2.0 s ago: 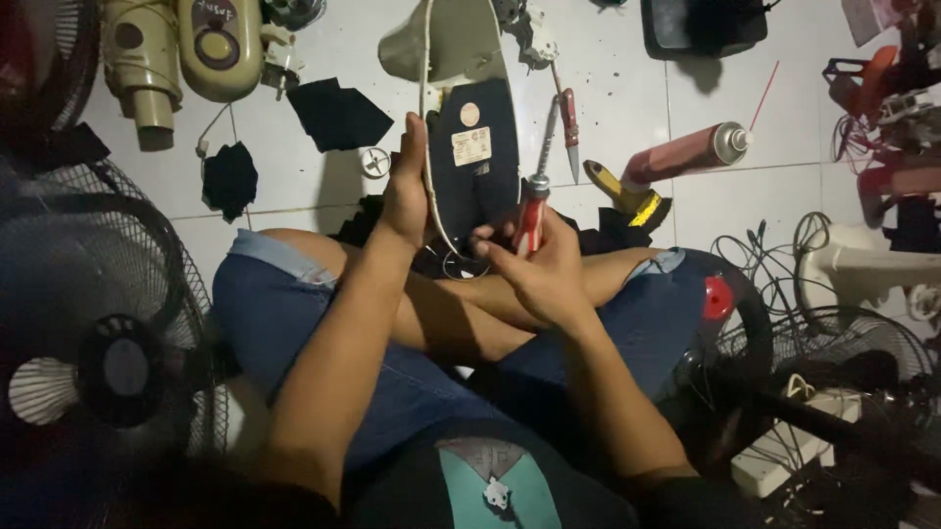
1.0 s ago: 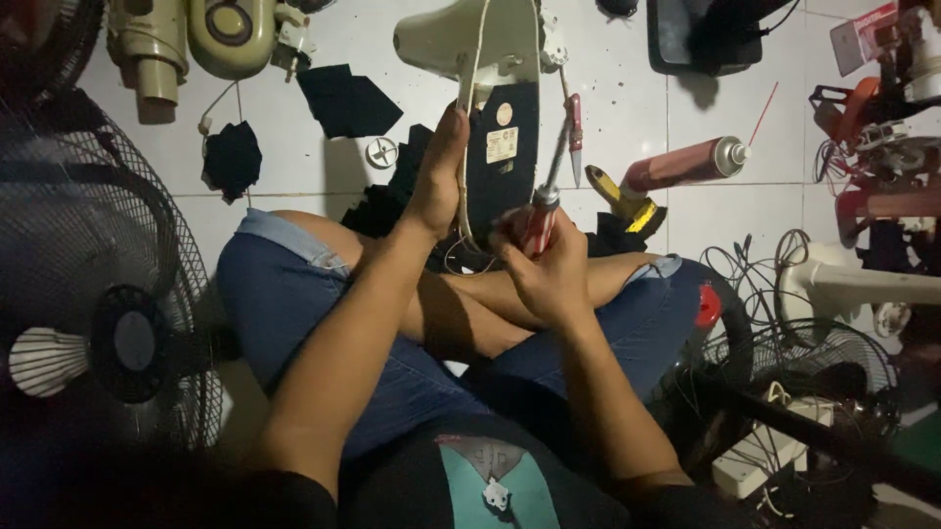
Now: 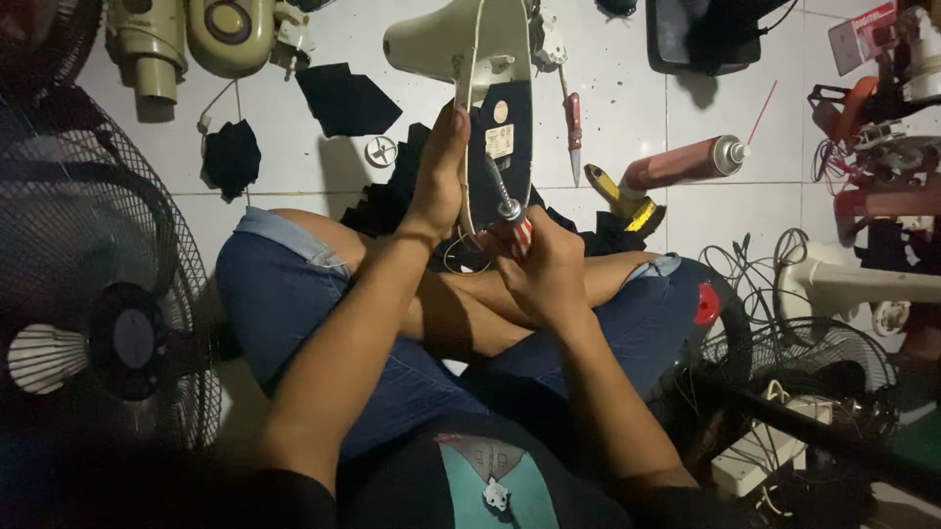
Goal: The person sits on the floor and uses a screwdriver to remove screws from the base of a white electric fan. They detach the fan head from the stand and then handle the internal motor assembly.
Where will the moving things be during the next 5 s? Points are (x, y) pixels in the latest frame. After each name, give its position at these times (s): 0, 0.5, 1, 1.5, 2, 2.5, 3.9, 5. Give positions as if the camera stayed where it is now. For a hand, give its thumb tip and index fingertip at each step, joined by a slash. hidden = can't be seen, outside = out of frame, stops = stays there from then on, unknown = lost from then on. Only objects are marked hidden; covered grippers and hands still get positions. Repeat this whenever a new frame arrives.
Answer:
red-handled screwdriver: (513, 215) (580, 220) (564, 258) (561, 254) (564, 248) stops
left hand: (459, 117)/(471, 92) (442, 105)/(471, 91) (435, 101)/(473, 82) (441, 104)/(467, 90) (446, 107)/(451, 126) (451, 110)/(467, 121) (448, 108)/(449, 137) (442, 111)/(465, 87)
right hand: (503, 250)/(510, 230) (576, 255)/(578, 233) (592, 279)/(597, 264) (585, 281)/(588, 258) (599, 278)/(638, 224) (601, 270)/(644, 223) (612, 283)/(649, 209) (605, 274)/(636, 228)

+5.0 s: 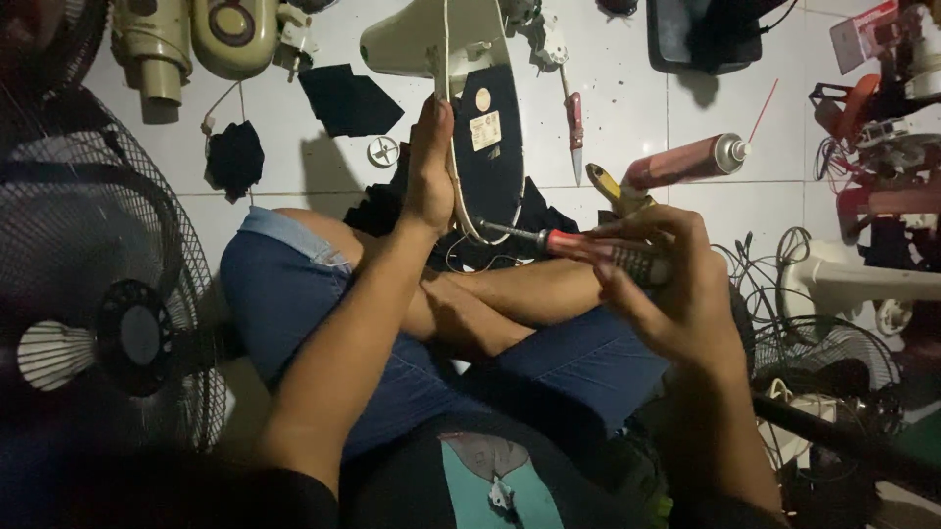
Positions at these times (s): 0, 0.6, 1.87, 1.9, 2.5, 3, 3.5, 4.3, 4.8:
red-handled screwdriver: (565, 244) (564, 242) (561, 249) (562, 248) (558, 238) (554, 250) (554, 252) (554, 247) (620, 219)
left hand: (441, 109)/(463, 86) (448, 110)/(458, 131) (451, 110)/(466, 120) (452, 111)/(463, 128) (448, 110)/(459, 125) (457, 113)/(470, 79) (460, 114)/(466, 74) (474, 128)/(465, 79) (468, 113)/(451, 75)
right hand: (603, 270)/(632, 223) (607, 270)/(639, 206) (595, 269)/(622, 219) (596, 266)/(623, 217) (581, 269)/(611, 214) (578, 278)/(589, 241) (577, 283)/(589, 250) (574, 255)/(598, 241) (632, 236)/(654, 216)

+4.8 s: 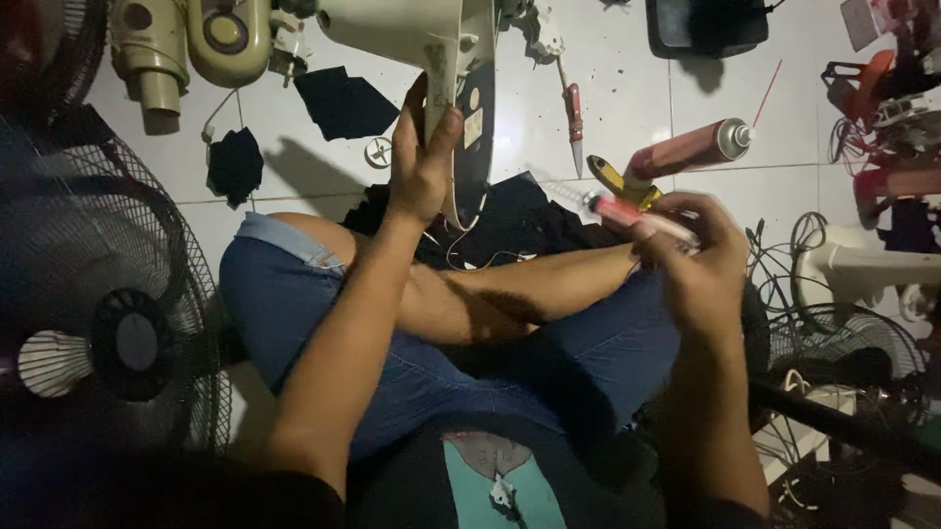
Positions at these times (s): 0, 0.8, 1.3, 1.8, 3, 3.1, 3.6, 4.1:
white plastic fan base: (456, 96) (480, 131) (510, 166) (536, 155) (540, 133) (539, 130) (543, 130) (550, 127)
red-handled screwdriver: (615, 212) (535, 173) hidden hidden hidden hidden hidden hidden
round white knob: (379, 153) (379, 153) (379, 153) hidden (498, 127) (504, 122) (522, 133) (519, 131)
left hand: (454, 111)/(437, 73) (546, 141)/(477, 149) (543, 149)/(484, 144) (456, 137)/(446, 114) (523, 134)/(494, 117) (530, 128)/(504, 100) (524, 147)/(528, 106) (545, 145)/(529, 112)
right hand: (627, 229)/(650, 207) (535, 188)/(549, 180) (494, 201)/(534, 148) (512, 169)/(548, 138) (531, 134)/(540, 122) (538, 133)/(544, 120) (548, 135)/(559, 117) (555, 123)/(567, 110)

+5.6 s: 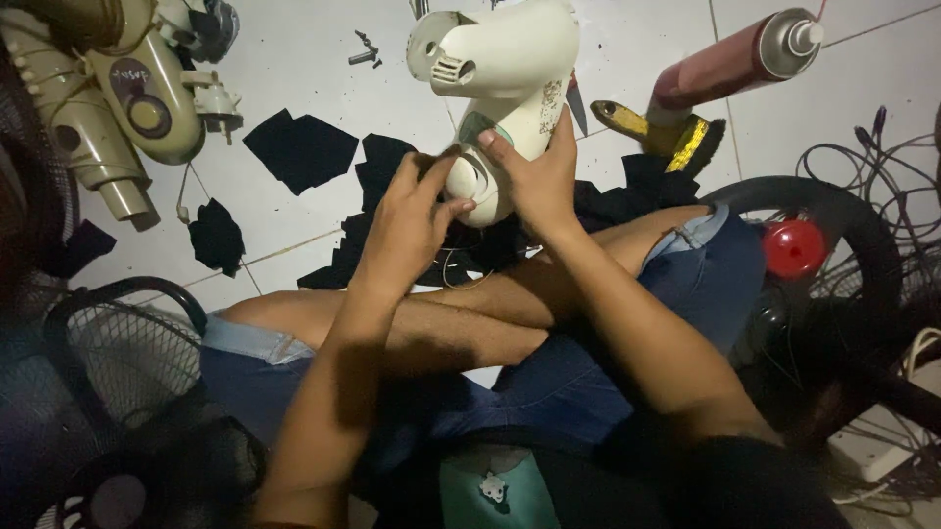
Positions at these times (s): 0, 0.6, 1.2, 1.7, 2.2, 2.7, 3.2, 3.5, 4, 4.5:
white plastic fan base: (507, 118) (507, 115) (496, 133) (475, 124) (470, 131) (349, 93) (358, 91) (350, 95) (360, 92) (442, 134)
round white knob: (463, 175) (465, 180) (482, 185) (465, 184) (470, 188) (369, 140) (378, 142) (372, 141) (383, 138) (450, 186)
left hand: (465, 202)/(461, 157) (482, 196)/(467, 160) (471, 180)/(448, 127) (463, 177)/(443, 127) (450, 169)/(441, 124) (312, 114)/(321, 81) (317, 110)/(333, 86) (307, 112)/(318, 77) (324, 111)/(317, 82) (435, 146)/(418, 114)
right hand: (485, 135)/(527, 91) (489, 137)/(533, 88) (503, 137)/(520, 92) (474, 182)/(514, 74) (476, 190)/(498, 79) (444, 198)/(436, 209) (465, 194)/(460, 202) (491, 210)/(455, 200) (465, 197)/(460, 211) (474, 162)/(482, 83)

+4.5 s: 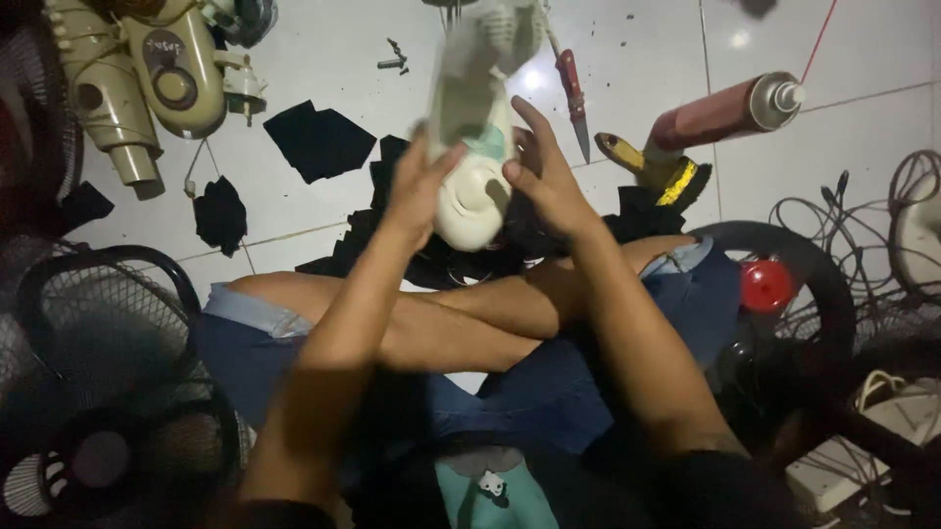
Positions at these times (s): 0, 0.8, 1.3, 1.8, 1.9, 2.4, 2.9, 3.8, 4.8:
white plastic fan base: (473, 138) (450, 204) (442, 195) (441, 194) (440, 194) (442, 194) (422, 201) stops
round white knob: (475, 187) (443, 233) (441, 223) (435, 221) (435, 220) (437, 222) (423, 222) (423, 222) (428, 234)
metal fan motor assembly: hidden outside outside outside outside outside (463, 44) (485, 80) (618, 21)
left hand: (469, 147)/(454, 118) (458, 162)/(448, 120) (452, 152)/(449, 116) (454, 152)/(447, 112) (452, 152)/(449, 112) (461, 154)/(449, 109) (416, 134)/(354, 72) (381, 111)/(398, 95) (422, 165)/(416, 115)
right hand: (505, 165)/(516, 98) (432, 202)/(461, 152) outside outside outside outside (475, 119)/(467, 108) (476, 178)/(474, 177) (456, 135)/(477, 109)

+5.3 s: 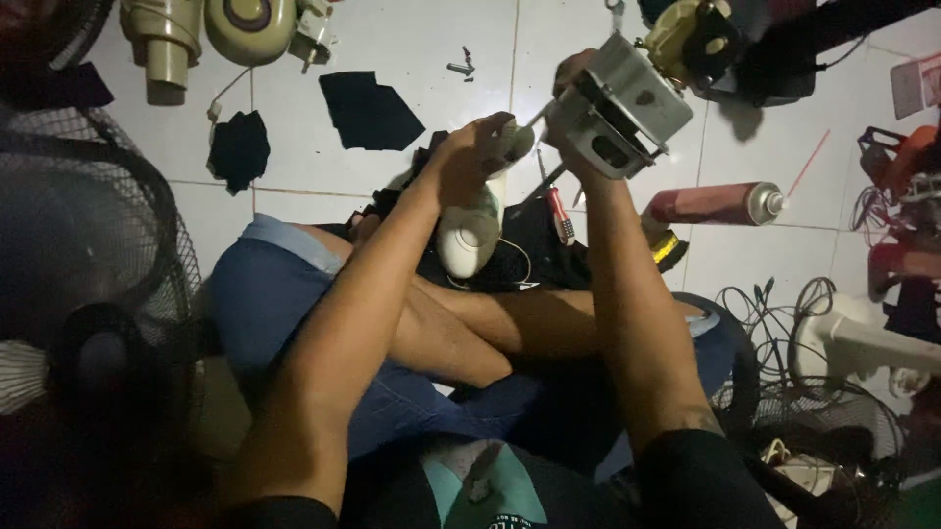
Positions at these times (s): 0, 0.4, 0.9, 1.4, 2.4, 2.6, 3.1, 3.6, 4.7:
white plastic fan base: (475, 209) (475, 211) (476, 216) (468, 214) (471, 222) (470, 222) (462, 223) (466, 222) (477, 221)
metal fan motor assembly: (625, 107) (656, 97) (610, 120) (584, 134) (550, 225) (555, 213) (558, 202) (588, 221) (578, 192)
left hand: (508, 160)/(516, 121) (498, 172)/(519, 128) (516, 163)/(515, 126) (504, 116)/(515, 121) (505, 170)/(511, 148) (509, 168)/(514, 132) (491, 148)/(510, 149) (504, 154)/(507, 140) (516, 143)/(519, 132)
right hand: (588, 219)/(594, 196) (611, 248)/(617, 221) (601, 251)/(606, 222) (585, 264)/(591, 237) (511, 166)/(526, 143) (519, 165)/(524, 136) (513, 149)/(531, 122) (607, 171)/(607, 142) (548, 116)/(536, 94)

